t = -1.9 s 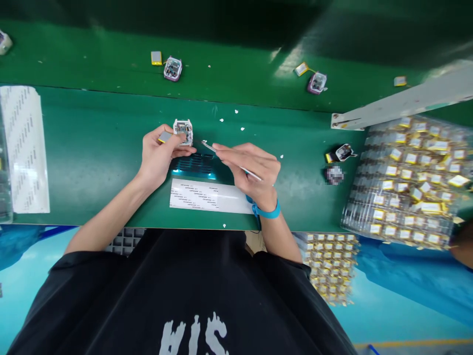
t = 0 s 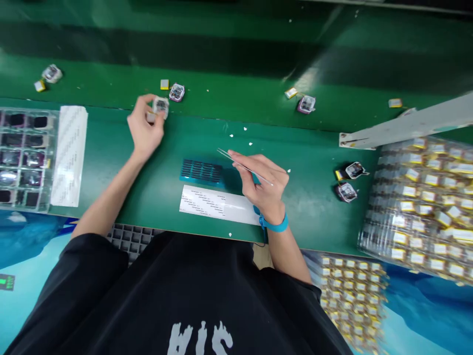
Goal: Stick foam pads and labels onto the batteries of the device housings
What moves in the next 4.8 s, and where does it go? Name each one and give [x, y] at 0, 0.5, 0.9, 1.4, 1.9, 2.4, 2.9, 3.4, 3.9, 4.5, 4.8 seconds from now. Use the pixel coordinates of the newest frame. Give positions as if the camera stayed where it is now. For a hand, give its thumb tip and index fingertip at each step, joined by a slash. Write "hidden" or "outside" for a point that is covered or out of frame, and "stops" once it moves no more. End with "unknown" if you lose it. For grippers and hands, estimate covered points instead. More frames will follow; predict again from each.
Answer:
metal tweezers: [242, 166] [236, 167] [251, 170] [246, 180] [254, 178] [229, 172] [233, 187] [239, 174] [229, 186] [218, 194] [241, 167]
white device housing with battery: [160, 106] [128, 86] stops
purple device housing with battery: [177, 93] [173, 91] [194, 137] [206, 164] [201, 162] [205, 170] [208, 176] [207, 174] [208, 174] [205, 175] [208, 177]
left hand: [174, 111]/[157, 104] [183, 99]/[174, 88] [201, 131]/[193, 122] [217, 162]/[210, 157] [213, 157]/[209, 156] [217, 171]/[215, 168] [217, 175]/[217, 174] [217, 175]/[216, 170] [215, 171]/[210, 167] [212, 171]/[208, 172] [215, 177]/[213, 174]
right hand: [236, 165]/[227, 158] [232, 165]/[221, 157] [244, 170]/[233, 164] [237, 177]/[227, 168] [245, 179]/[231, 171] [218, 170]/[218, 170] [222, 172]/[216, 167] [235, 162]/[225, 150] [227, 170]/[216, 166] [222, 175]/[209, 166] [214, 171]/[216, 171]

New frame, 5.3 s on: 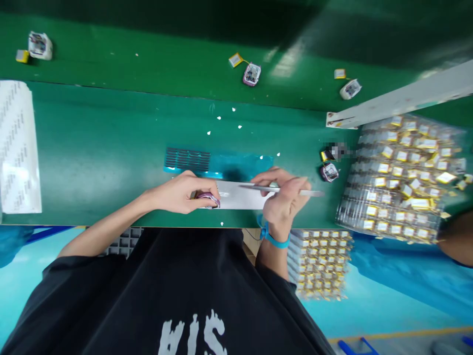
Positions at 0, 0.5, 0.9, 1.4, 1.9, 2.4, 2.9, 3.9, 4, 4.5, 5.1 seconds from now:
metal tweezers: [281, 190] [248, 209] [249, 208] [262, 192] [254, 185] [251, 182] [249, 188] [229, 163] [236, 159] [235, 161] [220, 188]
purple device housing with battery: [208, 198] [207, 195] [207, 195] [216, 183] [215, 182] [214, 180] [212, 180] [201, 165] [202, 165] [176, 127] [171, 127]
left hand: [216, 201]/[216, 203] [214, 196]/[212, 199] [214, 196]/[212, 199] [216, 196]/[227, 179] [217, 194]/[228, 175] [216, 194]/[225, 173] [212, 179]/[221, 172] [196, 165]/[204, 165] [196, 164]/[204, 165] [179, 133]/[184, 135] [181, 138]/[172, 141]
right hand: [294, 181]/[249, 185] [240, 200]/[228, 205] [236, 203]/[227, 205] [251, 185]/[241, 190] [242, 176]/[233, 183] [239, 174]/[231, 180] [238, 179]/[228, 180] [217, 159]/[206, 156] [221, 156]/[208, 151] [217, 155]/[206, 148] [200, 175]/[191, 170]

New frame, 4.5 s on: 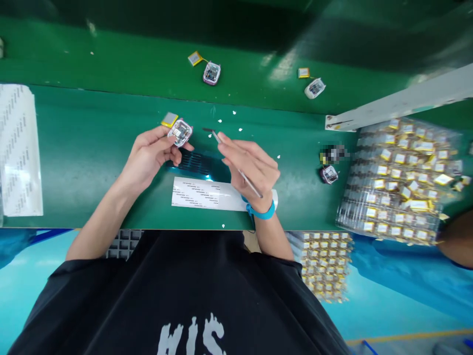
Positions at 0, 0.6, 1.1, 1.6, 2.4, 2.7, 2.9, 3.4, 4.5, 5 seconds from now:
metal tweezers: [236, 164] [221, 190] [215, 194] [216, 191] [223, 179] [221, 178] [219, 178] [229, 174] [221, 166] [224, 168]
purple device housing with battery: [180, 132] [176, 132] [180, 145] [183, 150] [164, 122] [128, 64] [115, 58] stops
purple device housing with battery: [211, 73] [211, 73] [211, 73] [211, 73] [211, 73] [211, 73] [211, 73] [175, 95] [195, 161] [198, 170]
left hand: [181, 136]/[185, 138] [182, 141]/[173, 144] [187, 150]/[182, 152] [193, 154]/[182, 155] [169, 123]/[155, 112] [135, 66]/[122, 58] [184, 76]/[176, 59] [186, 99]/[169, 88] [209, 158]/[199, 157] [213, 168]/[209, 168]
right hand: [219, 158]/[208, 151] [202, 177]/[193, 173] [198, 179]/[192, 174] [200, 180]/[193, 176] [208, 171]/[197, 162] [205, 170]/[197, 164] [203, 170]/[195, 163] [221, 161]/[205, 160] [215, 163]/[207, 159] [211, 163]/[209, 163]

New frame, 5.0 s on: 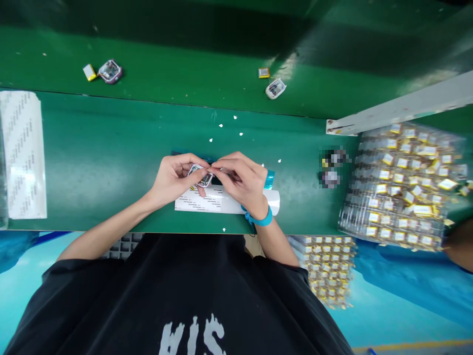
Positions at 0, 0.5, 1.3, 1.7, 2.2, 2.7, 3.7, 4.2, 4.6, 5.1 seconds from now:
metal tweezers: [225, 173] [224, 177] [210, 183] [218, 178] [234, 158] [226, 172] [225, 164] [225, 162] [232, 163] [244, 167]
left hand: [215, 173]/[210, 172] [214, 169]/[209, 170] [203, 167]/[198, 162] [206, 168]/[197, 168] [213, 174]/[205, 169] [204, 166]/[206, 165] [205, 170]/[207, 169] [207, 171]/[205, 166] [209, 173]/[206, 164] [214, 179]/[212, 168]
right hand: [213, 168]/[211, 168] [218, 167]/[210, 164] [214, 168]/[199, 162] [213, 169]/[199, 161] [210, 167]/[209, 167] [214, 169]/[205, 166] [207, 164]/[205, 171] [210, 162]/[205, 169] [209, 165]/[207, 168] [232, 168]/[227, 178]

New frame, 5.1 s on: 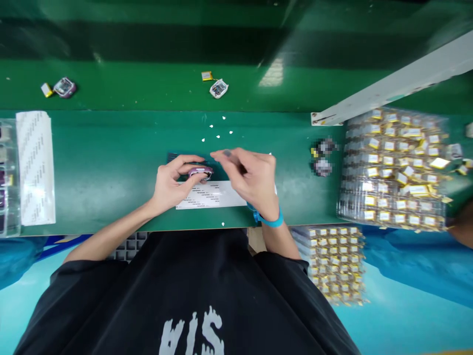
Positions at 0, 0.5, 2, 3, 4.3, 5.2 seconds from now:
metal tweezers: [231, 158] [244, 182] [238, 174] [234, 175] [240, 175] [227, 166]
purple device housing with battery: [200, 172] [210, 199] [207, 181] [206, 179] [200, 173] [186, 160]
left hand: [207, 174]/[204, 163] [213, 202]/[215, 201] [208, 190]/[216, 173] [204, 184]/[215, 171] [200, 173]/[212, 164] [181, 159]/[190, 159]
right hand: [219, 159]/[217, 170] [242, 176]/[232, 188] [230, 168]/[219, 175] [228, 169]/[216, 177] [231, 171]/[217, 170] [216, 166]/[206, 164]

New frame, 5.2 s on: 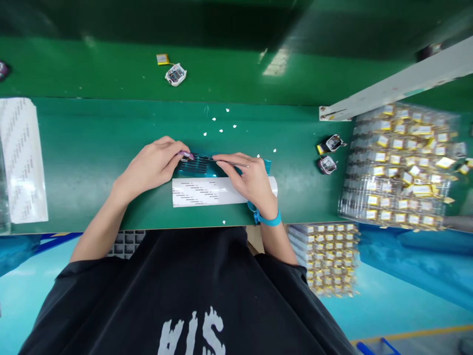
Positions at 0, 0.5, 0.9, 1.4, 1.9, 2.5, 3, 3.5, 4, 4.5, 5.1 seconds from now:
metal tweezers: [231, 163] [229, 160] [227, 164] [240, 162] [213, 169] [207, 180] [210, 177] [212, 170] [209, 173] [209, 173] [221, 157]
purple device housing with battery: [187, 156] [192, 171] [198, 169] [199, 174] [174, 129] [170, 138] [174, 138] [170, 134] [88, 70] stops
white device housing with battery: [176, 75] [176, 75] [176, 75] [176, 75] [176, 75] [176, 75] [176, 75] [176, 75] [176, 75] [128, 71] [151, 121]
left hand: [182, 154]/[191, 154] [192, 171]/[198, 174] [196, 170]/[200, 172] [201, 176]/[204, 178] [177, 135]/[177, 138] [177, 144]/[168, 149] [183, 145]/[176, 146] [184, 144]/[176, 132] [104, 63]/[98, 65] [158, 90]/[133, 85] [180, 122]/[176, 128]
right hand: [219, 162]/[208, 160] [216, 159]/[207, 161] [215, 163]/[206, 162] [231, 149]/[214, 140] [206, 165]/[194, 155] [197, 169]/[184, 168] [197, 171]/[183, 162] [202, 165]/[188, 157] [199, 170]/[187, 156] [199, 169]/[184, 161] [218, 155]/[203, 151]

